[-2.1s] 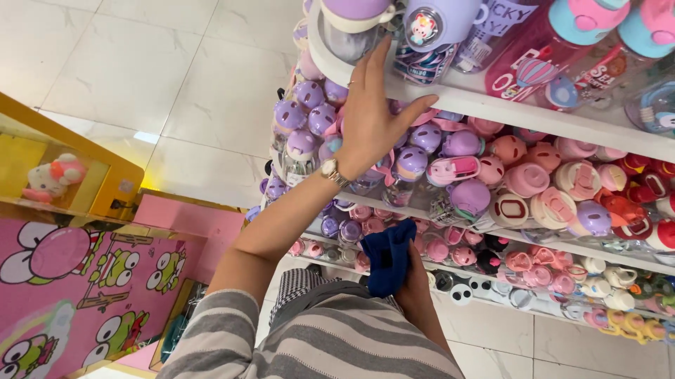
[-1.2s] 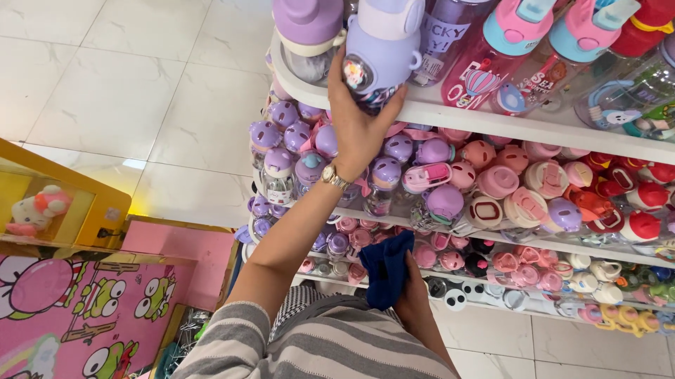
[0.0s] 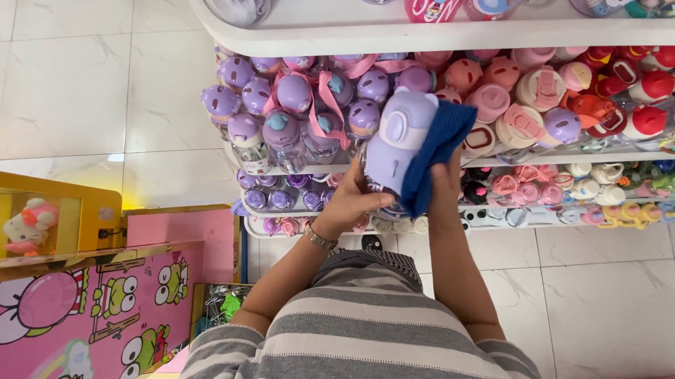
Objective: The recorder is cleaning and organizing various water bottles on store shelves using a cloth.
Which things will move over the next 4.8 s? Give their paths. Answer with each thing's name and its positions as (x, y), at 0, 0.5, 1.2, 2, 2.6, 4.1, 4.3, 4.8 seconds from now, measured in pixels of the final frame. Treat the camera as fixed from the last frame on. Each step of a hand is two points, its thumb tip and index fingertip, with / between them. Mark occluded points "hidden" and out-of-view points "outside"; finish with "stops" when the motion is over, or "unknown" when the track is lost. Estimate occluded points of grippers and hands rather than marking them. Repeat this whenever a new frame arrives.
dark blue cloth: (438, 147) (468, 178) (395, 191) (393, 187) (398, 195) (415, 167) (452, 204) (485, 198)
patterned bottle with large lavender lid: (399, 153) (430, 157) (374, 96) outside outside stops
pink bottle with hot-air balloon print: (435, 8) (435, 8) (435, 8) (435, 8) outside (421, 127) (434, 180) (454, 195)
left hand: (391, 199)/(379, 144) (418, 212)/(403, 143) (396, 144)/(332, 87) outside outside (390, 194)/(389, 139) (401, 214)/(412, 165) (426, 223)/(437, 189)
right hand: (438, 167)/(452, 124) (446, 170)/(433, 155) (417, 172)/(398, 162) (417, 169)/(398, 158) (422, 179)/(403, 169) (434, 152)/(493, 110) (457, 175)/(444, 160) (513, 178)/(486, 152)

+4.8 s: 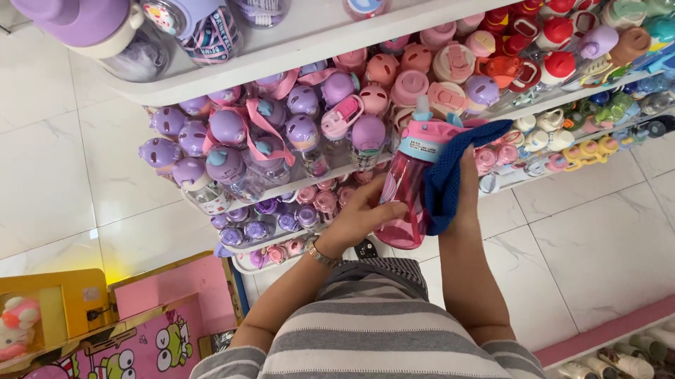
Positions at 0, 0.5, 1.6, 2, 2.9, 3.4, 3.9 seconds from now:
dark blue cloth: (448, 174) (407, 208) (389, 198) (383, 196) (379, 196) (385, 196) (394, 197)
pink bottle with hot-air balloon print: (413, 179) (374, 153) outside outside outside stops
left hand: (401, 211)/(405, 175) (402, 194)/(352, 150) outside outside (403, 17)/outside unknown
right hand: (468, 148)/(439, 129) (422, 175)/(396, 155) (411, 172)/(391, 166) (402, 168)/(383, 166) (393, 167)/(372, 167) (402, 169)/(382, 166) (416, 169)/(394, 165)

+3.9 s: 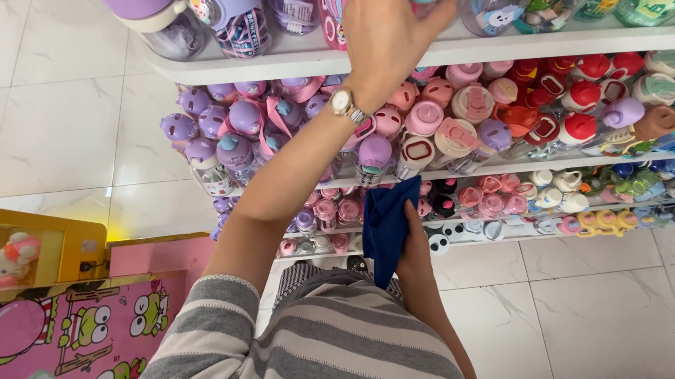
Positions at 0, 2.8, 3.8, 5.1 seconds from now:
dark blue cloth: (387, 226) (427, 201) (360, 207) (149, 308)
right hand: (413, 205)/(394, 196) (451, 182)/(418, 172) (364, 218)/(353, 185) (153, 291)/(153, 283)

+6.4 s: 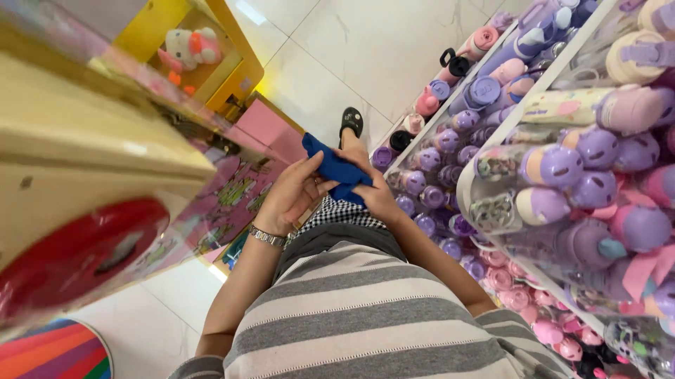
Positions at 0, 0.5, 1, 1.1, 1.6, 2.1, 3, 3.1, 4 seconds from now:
dark blue cloth: (337, 172) (340, 111) (305, 83) (306, 82) (374, 66) (453, 112) (447, 178) (446, 173) (481, 94)
clear bottle with purple dome lid and peach band: (533, 165) (533, 165) (533, 165) (533, 165) (533, 165) (533, 165) (560, 128) (555, 119) (504, 51)
left hand: (319, 160)/(331, 158) (327, 77)/(323, 65) (309, 51)/(317, 53) (308, 59)/(318, 57) (382, 43)/(392, 46) (481, 86)/(488, 87) (518, 154)/(549, 113) (512, 145)/(542, 111) (448, 54)/(487, 85)
right hand: (347, 192)/(339, 156) (351, 112)/(350, 105) (319, 93)/(321, 89) (321, 95)/(324, 91) (390, 84)/(391, 73) (453, 130)/(467, 128) (441, 191)/(452, 193) (442, 185)/(452, 187) (480, 68)/(491, 107)

